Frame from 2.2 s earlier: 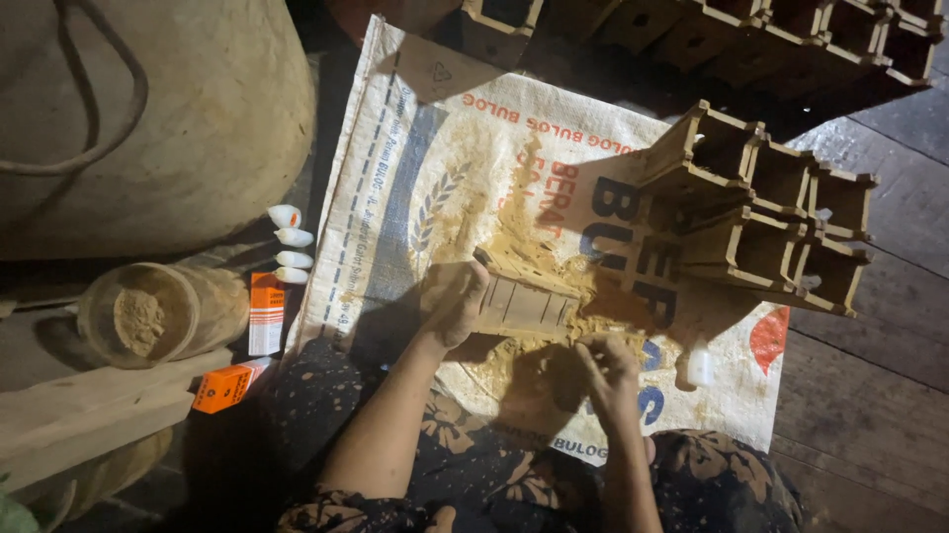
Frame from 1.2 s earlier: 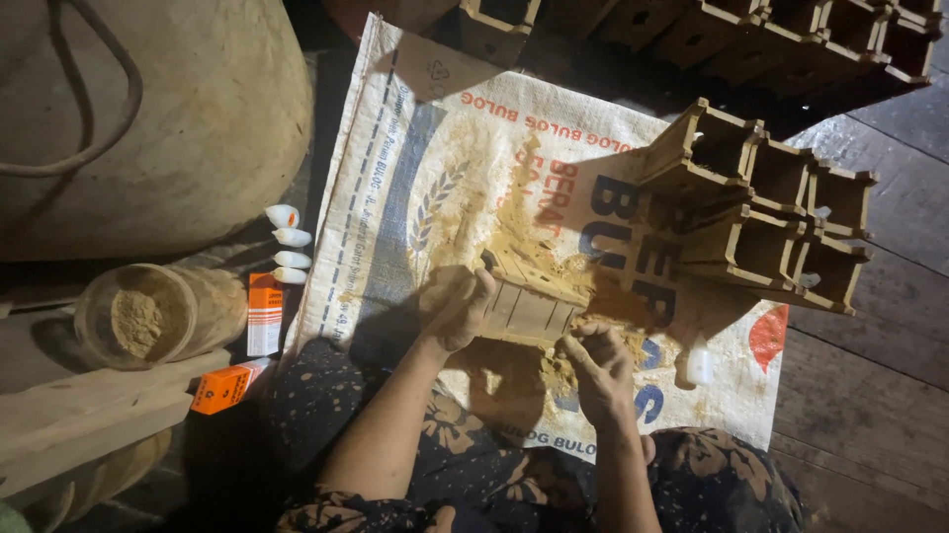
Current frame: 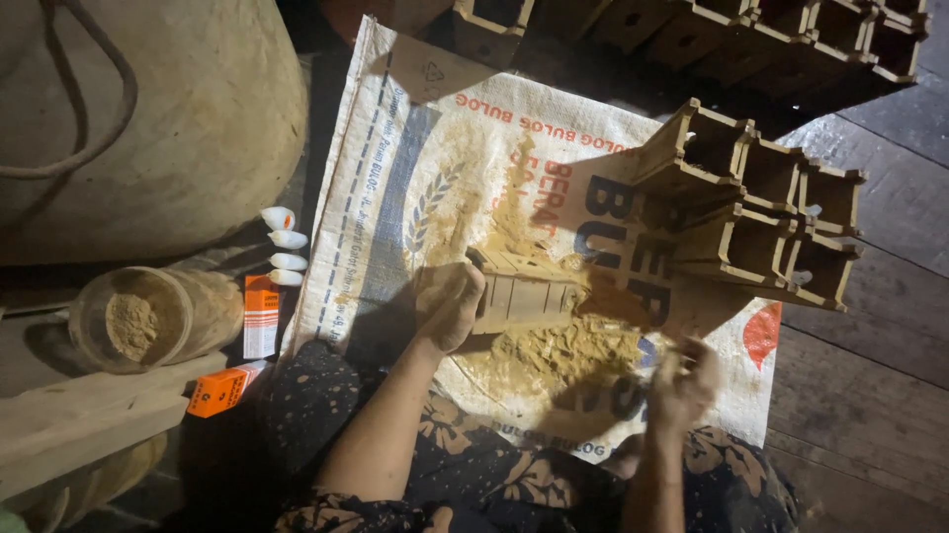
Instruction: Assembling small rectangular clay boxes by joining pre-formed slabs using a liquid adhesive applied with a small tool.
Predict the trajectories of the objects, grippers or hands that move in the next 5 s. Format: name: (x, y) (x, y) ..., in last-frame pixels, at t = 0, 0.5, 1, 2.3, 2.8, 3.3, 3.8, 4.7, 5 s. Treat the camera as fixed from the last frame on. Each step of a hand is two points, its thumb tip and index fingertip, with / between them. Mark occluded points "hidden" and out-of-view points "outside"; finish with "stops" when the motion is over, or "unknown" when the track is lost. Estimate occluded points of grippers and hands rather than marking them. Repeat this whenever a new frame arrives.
small white glue bottle: (687, 360) (699, 349) (547, 350) (505, 362) stops
left hand: (481, 259)/(481, 311) (463, 263)/(487, 285) (470, 263)/(480, 300) (473, 264)/(479, 303) (467, 264)/(481, 302) stops
right hand: (663, 349)/(681, 336) (683, 357)/(696, 353) (548, 362)/(561, 342) (515, 376)/(517, 353) stops

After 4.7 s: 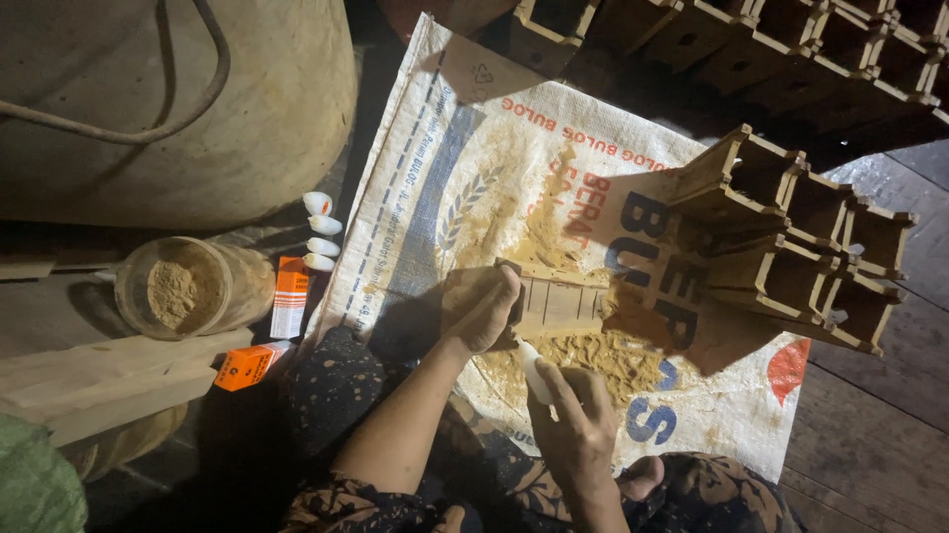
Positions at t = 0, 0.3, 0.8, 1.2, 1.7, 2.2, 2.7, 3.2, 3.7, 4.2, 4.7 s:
small white glue bottle: (537, 372) (540, 372) (545, 371) (550, 370) (563, 369) (571, 371) (584, 372) (593, 371) (598, 370) (603, 370) (612, 371)
right hand: (537, 384)/(542, 361) (538, 381)/(546, 361) (544, 381)/(552, 361) (549, 379)/(559, 359) (560, 377)/(571, 360) (569, 375)/(579, 361) (578, 376)/(590, 361) (588, 374)/(601, 361) (591, 372)/(605, 361) (598, 372)/(611, 360) (605, 371)/(618, 359)

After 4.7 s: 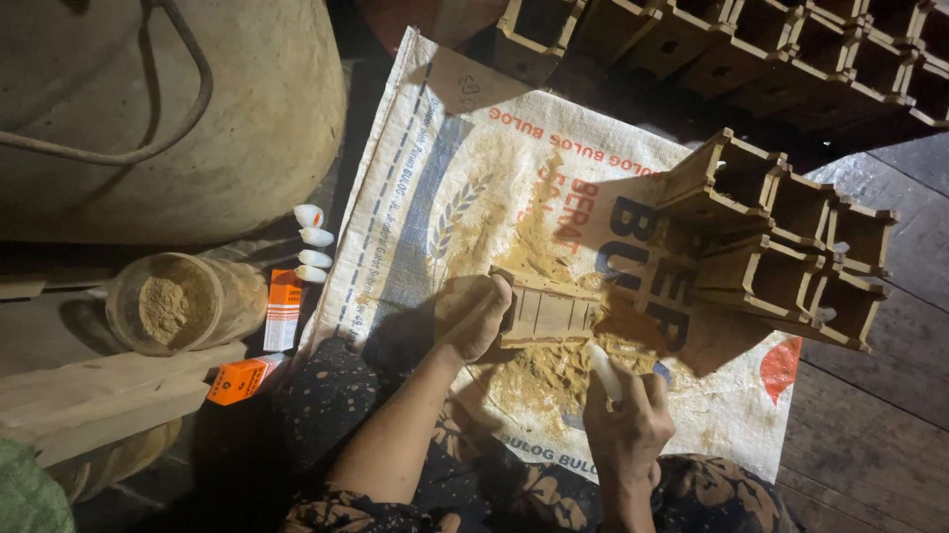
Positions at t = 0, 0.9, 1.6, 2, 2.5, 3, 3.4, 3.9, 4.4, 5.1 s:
small rectangular brown box with grooved sides: (546, 312) (548, 314) (544, 316) (545, 314) (546, 316) (548, 316) (549, 319) (528, 353) (503, 349) (585, 457)
small white glue bottle: (607, 373) (584, 374) (587, 376) (585, 375) (601, 376) (587, 374) (677, 364) (742, 398) stops
left hand: (505, 287)/(514, 315) (510, 285)/(504, 321) (506, 287)/(501, 322) (507, 283)/(507, 321) (509, 288)/(504, 321) (511, 288)/(499, 323) (509, 294)/(496, 325) (469, 331)/(491, 346) (534, 413)/(491, 398) (501, 410)/(574, 404)
right hand: (600, 373)/(613, 360) (578, 379)/(595, 364) (582, 379)/(597, 365) (579, 377)/(593, 365) (596, 378)/(612, 367) (583, 376)/(596, 365) (668, 372)/(682, 367) (714, 415)/(742, 392) (706, 454)/(720, 433) (601, 470)/(626, 444)

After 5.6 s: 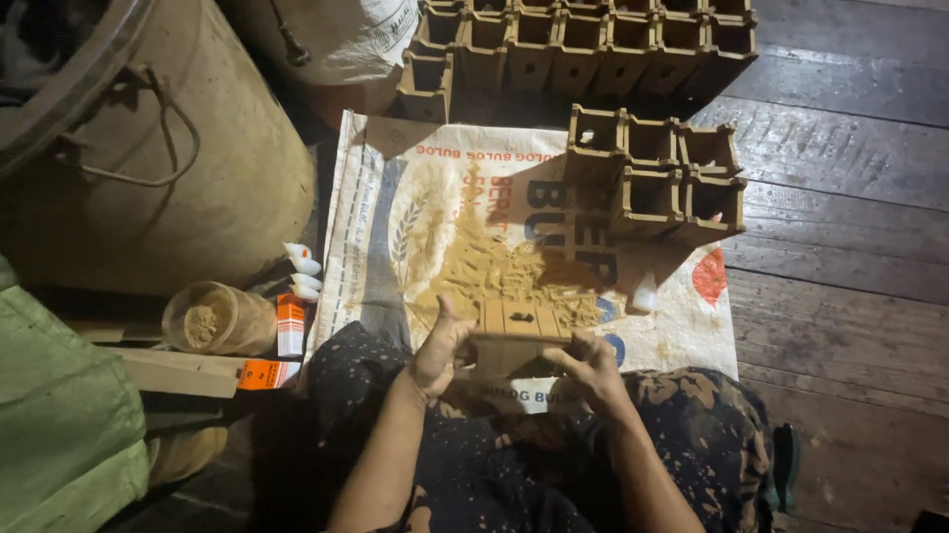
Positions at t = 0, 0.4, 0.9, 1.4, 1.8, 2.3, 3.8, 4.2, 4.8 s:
small rectangular brown box with grooved sides: (516, 338) (516, 341) (456, 301) (458, 265) (452, 243) (466, 245) (500, 270) stops
left hand: (438, 283)/(507, 322) (457, 277)/(477, 326) (449, 285)/(429, 300) (432, 242)/(437, 254) (422, 242)/(430, 246) (437, 232)/(447, 244) (468, 253)/(477, 281) (468, 251)/(472, 274) (470, 247)/(468, 266)
right hand: (531, 356)/(558, 365) (558, 336)/(558, 350) (544, 330)/(551, 325) (556, 311)/(561, 301) (461, 311)/(468, 276) (534, 290)/(551, 262) (519, 293)/(532, 281) (520, 294)/(533, 280) (509, 299)/(541, 268)

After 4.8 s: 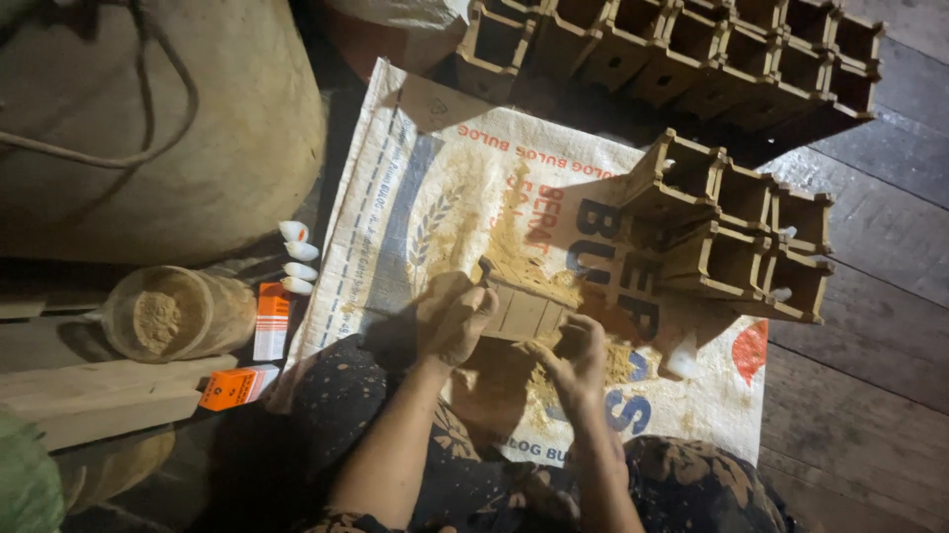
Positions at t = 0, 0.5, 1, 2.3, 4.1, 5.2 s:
left hand: (500, 290)/(486, 302) (489, 291)/(481, 293) (488, 287)/(485, 297) (486, 288)/(486, 283) (476, 283)/(482, 287) (501, 289)/(488, 295)
right hand: (528, 349)/(571, 318) (515, 353)/(533, 323) (515, 351)/(534, 323) (510, 354)/(526, 333) (547, 365)/(549, 354) (511, 345)/(498, 328)

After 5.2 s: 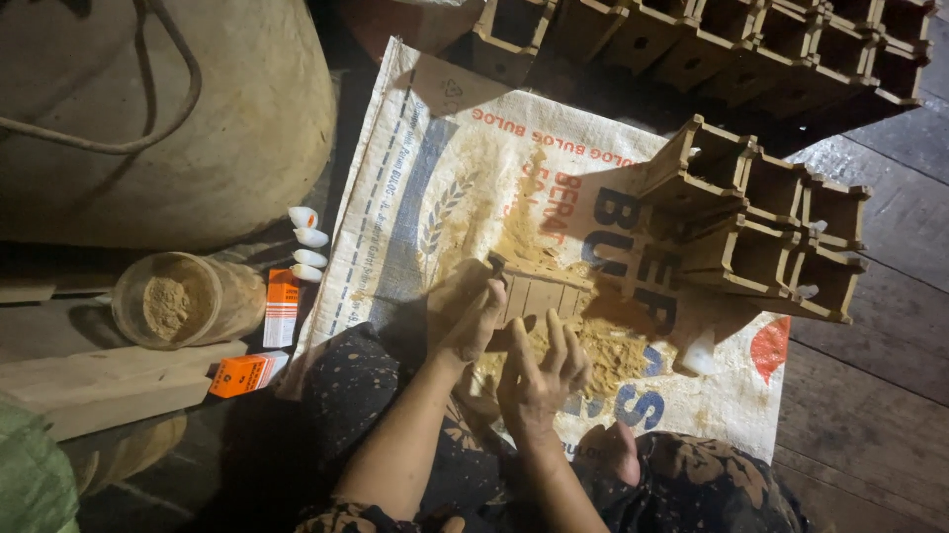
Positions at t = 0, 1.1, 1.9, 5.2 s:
left hand: (516, 281)/(500, 286) (498, 282)/(504, 291) (499, 284)/(506, 295) (484, 267)/(505, 271)
right hand: (523, 338)/(511, 321) (530, 328)/(537, 340) (510, 342)/(511, 320) (576, 375)/(563, 355)

